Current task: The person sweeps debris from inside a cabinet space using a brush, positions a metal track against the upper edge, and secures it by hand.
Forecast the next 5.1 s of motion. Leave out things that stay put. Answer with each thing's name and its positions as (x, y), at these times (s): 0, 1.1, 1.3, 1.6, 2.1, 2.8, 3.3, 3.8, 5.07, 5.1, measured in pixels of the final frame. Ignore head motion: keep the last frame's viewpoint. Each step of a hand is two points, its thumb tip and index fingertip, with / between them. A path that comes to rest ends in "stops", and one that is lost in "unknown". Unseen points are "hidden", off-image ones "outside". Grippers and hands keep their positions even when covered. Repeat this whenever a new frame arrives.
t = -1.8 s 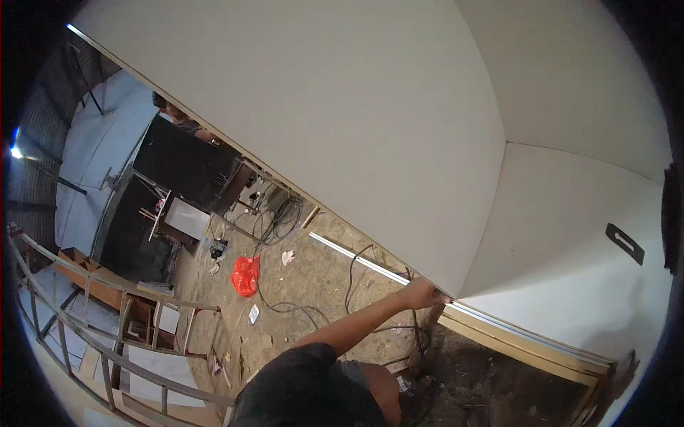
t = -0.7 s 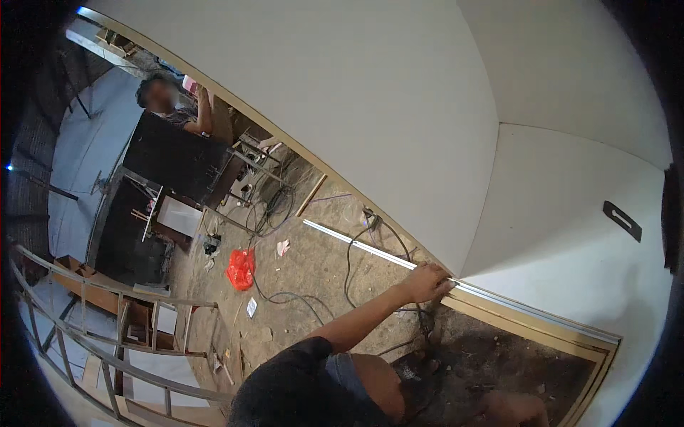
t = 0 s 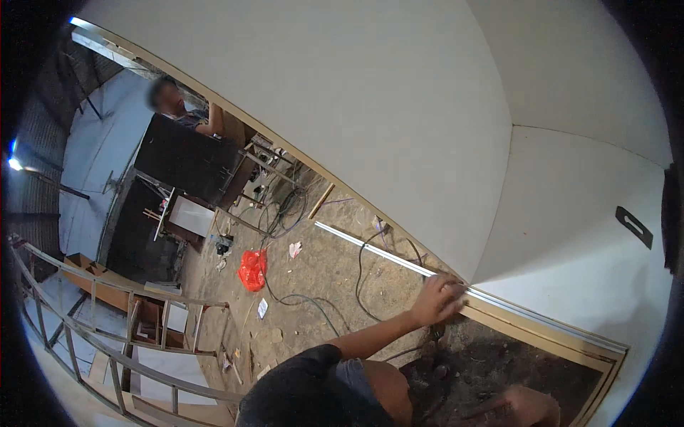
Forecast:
long aluminium track: (470, 291) (471, 291) (469, 292) (457, 285) (472, 292) (469, 291) (476, 296) (466, 291) (503, 301) (504, 303)
left hand: (460, 304)/(463, 284) (472, 326)/(482, 301) (469, 329)/(479, 305) (459, 329)/(467, 304) (463, 331)/(471, 305) (467, 333)/(473, 305) (471, 336)/(478, 308) (469, 332)/(478, 305) (476, 321)/(500, 287) (474, 325)/(494, 291)
right hand: outside/(468, 421) (502, 354)/(520, 323) (496, 357)/(516, 323) (484, 352)/(503, 323) (487, 355)/(509, 322) (467, 351)/(494, 317) (459, 356)/(492, 317) (459, 354)/(496, 317) (536, 341)/(552, 315) (536, 341)/(552, 315)

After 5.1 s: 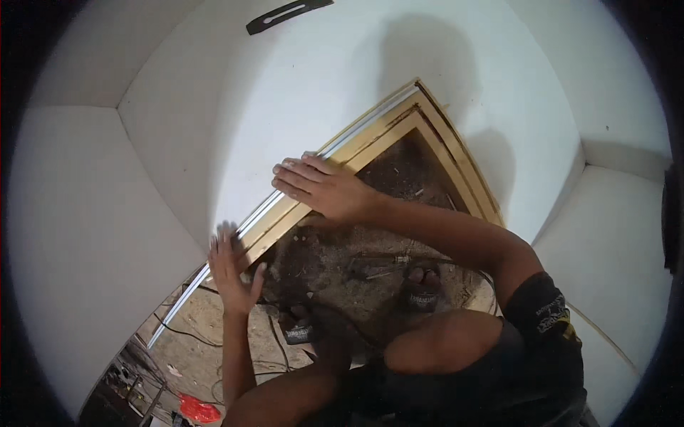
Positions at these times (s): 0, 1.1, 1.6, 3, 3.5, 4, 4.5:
long aluminium track: (238, 234) (213, 258) (214, 254) (208, 282) (206, 278) (205, 268) (206, 265)
left hand: (258, 266)/(225, 236) (171, 302)/(168, 310) (167, 302)/(165, 310) (181, 293)/(177, 296) (189, 282)/(184, 281) (198, 279)/(193, 271) (204, 276)/(195, 268)
right hand: (304, 210)/(282, 180) (283, 193)/(291, 185) (284, 190)/(291, 182) unknown

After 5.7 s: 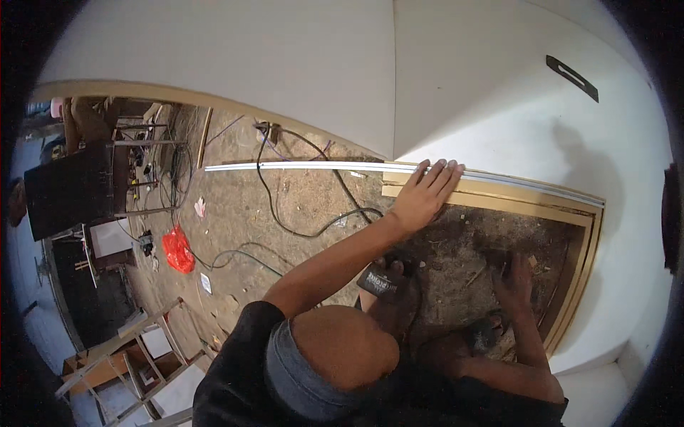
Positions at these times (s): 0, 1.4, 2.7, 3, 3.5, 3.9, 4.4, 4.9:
long aluminium track: (390, 168) (401, 164) (401, 164) (406, 166) (380, 170) (376, 171) (377, 171) (395, 164)
left hand: (445, 200)/(459, 166) (374, 185)/(357, 168) (360, 162)/(356, 156) (362, 161)/(354, 161) (371, 166)/(362, 157) (370, 166)/(360, 161) (370, 164)/(360, 156) (375, 165)/(365, 160)
right hand: (500, 267)/(511, 253) (522, 192)/(525, 182) (524, 193)/(524, 181) (523, 195)/(524, 185) (562, 134)/(586, 114) (543, 139)/(563, 117) (496, 110)/(526, 74) (461, 129)/(472, 96)

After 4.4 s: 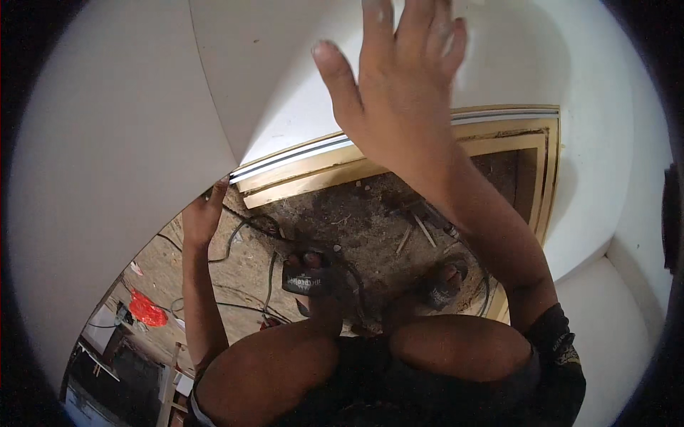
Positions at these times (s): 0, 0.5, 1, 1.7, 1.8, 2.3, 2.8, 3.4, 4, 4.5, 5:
long aluminium track: (237, 175) (240, 172) (236, 177) (252, 162) (249, 161) (234, 170) (240, 171) (256, 165) (258, 165) (235, 182) (242, 172)
black slotted plane blade: hidden hidden outside outside outside outside outside outside outside (465, 23) (409, 158)
left hand: (223, 177)/(215, 168) (230, 174)/(222, 169) (227, 174)/(226, 169) (213, 169)/(216, 173) (213, 174)/(212, 175) (193, 185)/(178, 172) (207, 190)/(194, 180) (254, 166)/(235, 152) (257, 171)/(217, 173) (299, 184)/(278, 147) (329, 170)/(321, 120)
right hand: (319, 51)/outside (295, 92)/(290, 41) (264, 111)/(262, 61) (337, 160)/(335, 137) (335, 157)/(334, 138) (331, 146)/(338, 144) (330, 152)/(339, 145) (423, 35)/(455, 4) outside (454, 5)/(469, 2) (410, 184)/(432, 121)

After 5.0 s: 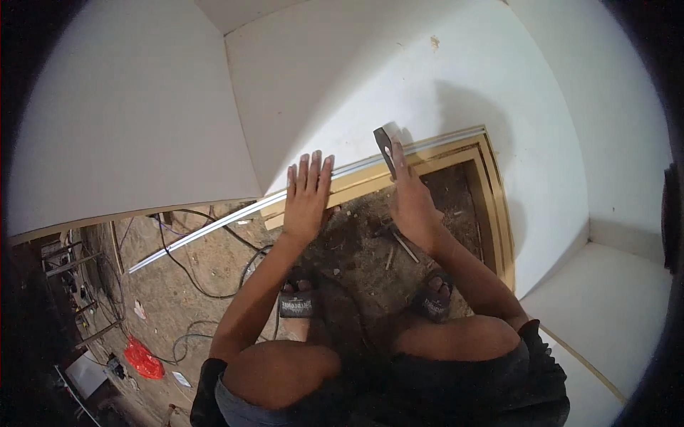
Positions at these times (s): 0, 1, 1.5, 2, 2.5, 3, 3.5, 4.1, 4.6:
long aluminium track: (265, 202) (267, 200) (268, 199) (271, 206) (274, 199) (281, 198) (283, 198) (277, 197) (277, 202)
black slotted plane blade: (389, 156) (388, 166) (415, 177) (401, 217) (388, 250) (377, 276) stops
right hand: (396, 193)/(401, 139) (403, 201)/(394, 151) (411, 196)/(424, 162) (383, 266)/(376, 248) (380, 178)/(379, 162) (385, 169)/(384, 156) stops

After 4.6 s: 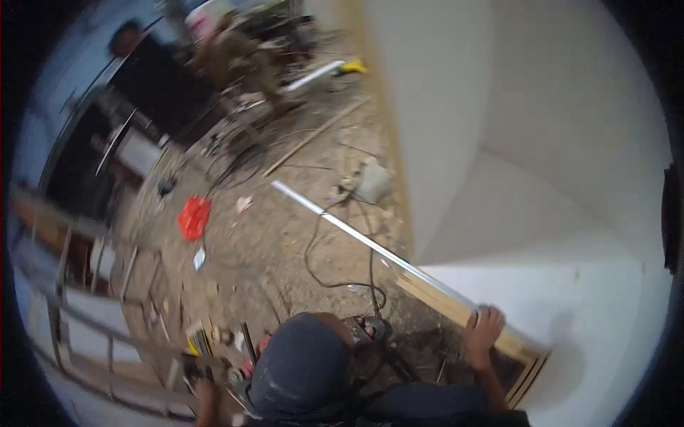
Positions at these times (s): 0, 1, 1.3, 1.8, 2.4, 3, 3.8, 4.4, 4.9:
long aluminium track: (411, 269) (427, 259) (429, 261) (428, 263) (418, 266) (413, 253) (423, 247) (414, 266) (414, 269)
long-handled metal lever tool: (249, 345) (254, 366) (225, 341) (194, 299) (226, 338) stops
dark claw hammer: hidden hidden hidden hidden hidden outside outside outside (246, 330)
left hand: (215, 381)/(208, 379) (268, 373)/(257, 368) (231, 334)/(224, 333) (198, 280)/(193, 276) (252, 355)/(232, 342) (283, 355)/(269, 344) outside outside (252, 320)/(253, 320)
right hand: (477, 313)/(483, 307) (495, 312)/(503, 302) (496, 312)/(502, 303) (488, 315)/(495, 305) (488, 317)/(495, 305) (442, 286)/(447, 263) (452, 283)/(449, 256) (440, 292)/(441, 263) (442, 290)/(444, 272)

